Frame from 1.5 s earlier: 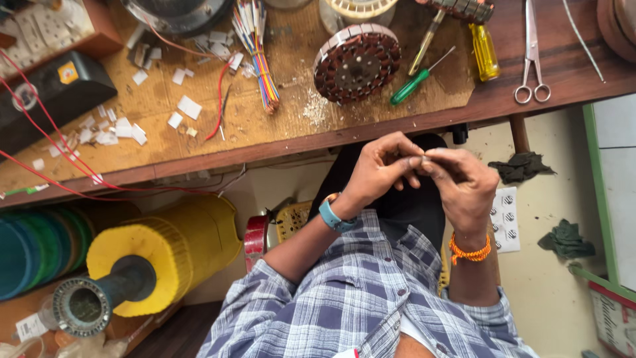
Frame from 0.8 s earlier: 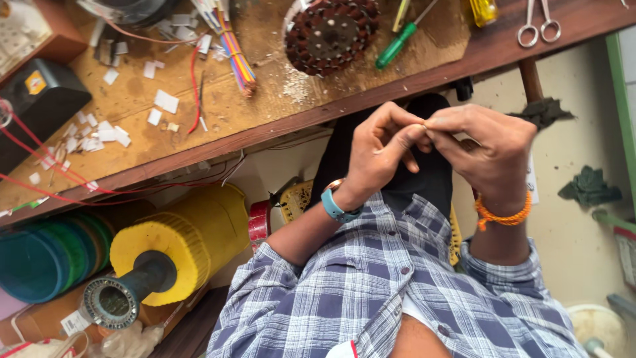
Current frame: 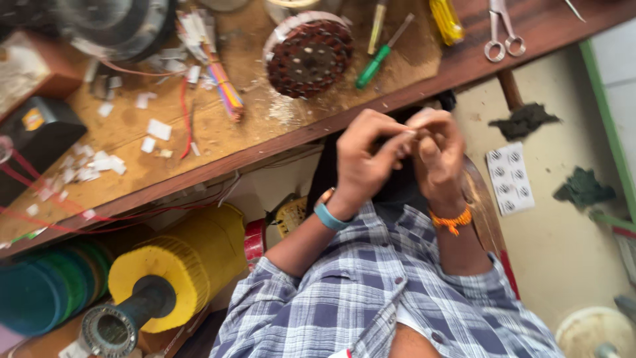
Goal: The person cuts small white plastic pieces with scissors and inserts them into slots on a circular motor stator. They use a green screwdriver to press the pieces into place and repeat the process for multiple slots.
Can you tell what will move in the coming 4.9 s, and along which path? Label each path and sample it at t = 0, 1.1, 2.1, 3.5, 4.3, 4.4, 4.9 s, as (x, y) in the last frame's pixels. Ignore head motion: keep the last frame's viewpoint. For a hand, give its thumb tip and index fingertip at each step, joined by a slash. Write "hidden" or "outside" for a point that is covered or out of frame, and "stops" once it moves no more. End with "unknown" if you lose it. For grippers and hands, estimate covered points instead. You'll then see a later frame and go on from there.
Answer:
circular motor stator with copper windings: (309, 56) (309, 56) (309, 56) (309, 56) (318, 66) (315, 61) (319, 58)
small white plastic piece: (413, 130) (403, 139) (405, 150) (414, 171) (350, 76) (344, 79) (346, 84)
left hand: (408, 132)/(409, 128) (397, 145)/(396, 137) (402, 157)/(398, 151) (398, 181)/(395, 176) (330, 79)/(316, 51) (328, 75)/(312, 48) (330, 77)/(313, 25)
right hand: (429, 146)/(420, 130) (404, 140)/(411, 132) (409, 147)/(408, 136) (416, 164)/(412, 165) (352, 70)/(359, 68) (344, 74)/(348, 72) (344, 83)/(355, 78)

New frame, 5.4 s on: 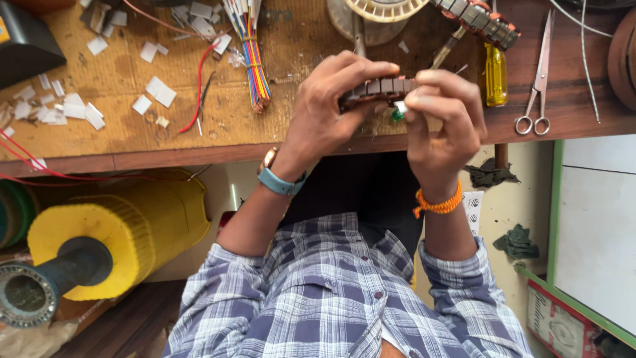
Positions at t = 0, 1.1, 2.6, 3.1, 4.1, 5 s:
circular motor stator with copper windings: (380, 92) (383, 90) (393, 85) (366, 119) (369, 132) (371, 121)
small white plastic piece: (400, 106) (395, 99) (396, 91) (372, 126) hidden hidden
left hand: (382, 107)/(393, 66) (383, 106)/(391, 69) (395, 104)/(394, 66) (374, 139)/(362, 91) (379, 144)/(363, 115) (381, 141)/(366, 111)
right hand: (399, 101)/(409, 100) (398, 96)/(409, 92) (398, 99)/(401, 90) (373, 132)/(388, 97) (371, 143)/(385, 116) (376, 134)/(392, 113)

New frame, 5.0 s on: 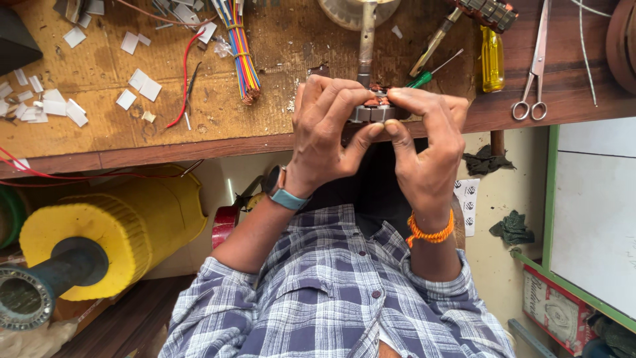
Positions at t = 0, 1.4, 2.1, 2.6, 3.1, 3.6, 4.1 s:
circular motor stator with copper windings: (375, 107) (368, 100) (367, 76) (395, 61) (378, 65) (381, 67) (385, 71)
left hand: (385, 128)/(368, 95) outside (312, 112)/(310, 98) (387, 69)/(387, 10) (378, 72)/(384, 48) (374, 70)/(379, 51) (386, 66)/(392, 44)
right hand: (380, 120)/(396, 97) (393, 119)/(399, 100) (387, 83)/(390, 51) (403, 61)/(428, 23) (399, 67)/(414, 45) (388, 68)/(407, 57) (395, 74)/(407, 59)

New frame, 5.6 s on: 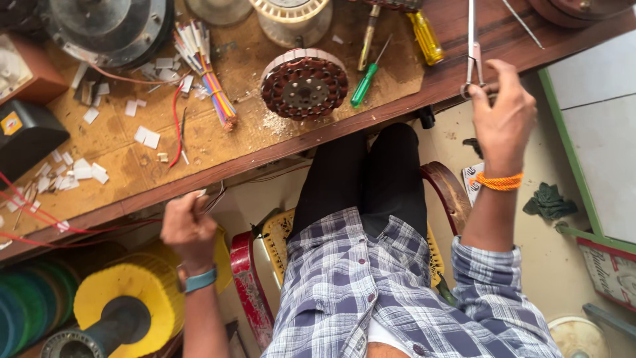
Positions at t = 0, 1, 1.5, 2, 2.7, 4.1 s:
steel scissors: (474, 50) (443, 146) (464, 154) (393, 186) (394, 181) (448, 170)
small white plastic piece: (202, 192) (374, 169) (387, 162) (384, 155) (383, 158) (380, 153)
left hand: (200, 192)/(196, 191) (376, 174)/(376, 169) (385, 168)/(386, 147) (380, 152)/(380, 150) stops
right hand: (473, 88)/(491, 65) (383, 176)/(391, 165) (394, 167)/(407, 157) (390, 243)/(372, 211) (395, 240)/(379, 209) (419, 220)/(411, 188)

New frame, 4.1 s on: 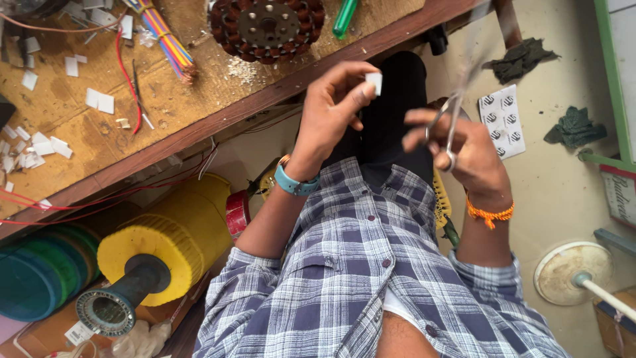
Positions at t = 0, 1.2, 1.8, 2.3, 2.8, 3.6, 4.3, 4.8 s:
steel scissors: (460, 94) (479, 110) (383, 128) (378, 123) (374, 126) (386, 124) (380, 127) (376, 127)
small white plastic piece: (374, 83) (407, 115) (371, 90) (367, 91) (359, 87) (371, 75) (375, 81) (372, 81)
left hand: (371, 84)/(376, 72) (398, 119)/(402, 103) (366, 85)/(369, 79) (362, 83)/(367, 83) (351, 77)/(355, 80) (359, 76)/(363, 64) (368, 78)/(372, 71) (364, 76)/(369, 72)
right hand: (424, 161)/(413, 122) (394, 115)/(413, 101) (380, 193)/(362, 148) (385, 194)/(368, 157) (384, 186)/(372, 163) (378, 194)/(368, 142) (380, 193)/(371, 154) (378, 186)/(375, 163)

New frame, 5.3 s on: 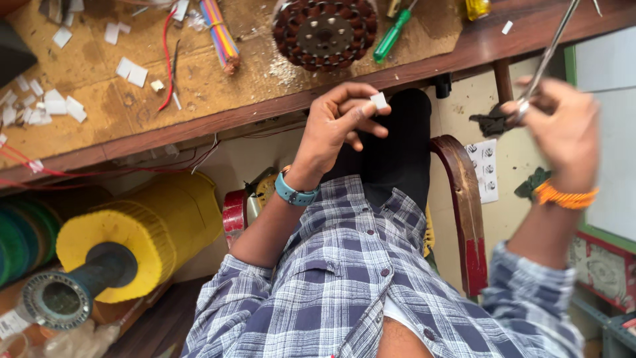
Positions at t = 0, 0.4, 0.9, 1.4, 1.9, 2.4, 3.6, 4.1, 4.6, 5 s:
steel scissors: (547, 55) (529, 29) (539, 16) stops
small white plastic piece: (379, 100) (377, 120) (397, 135) (398, 121) (391, 109) (409, 108) (399, 149) (397, 139) (398, 129) (401, 144)
left hand: (368, 104)/(375, 92) (367, 120)/(370, 115) (390, 129)/(393, 125) (392, 123)/(394, 119) (388, 111)/(383, 109) (403, 117)/(402, 103) (393, 148)/(395, 139) (393, 143)/(387, 138) (388, 132)/(389, 120) (393, 149)/(400, 132)
right hand: (515, 110)/(524, 84) (527, 53)/(534, 37) (399, 128)/(402, 122) (401, 120)/(406, 117) (394, 109)/(398, 104) (419, 103)/(426, 84) (399, 141)/(408, 132) (398, 139)/(406, 127) (395, 127)/(410, 117) (414, 140)/(412, 136)

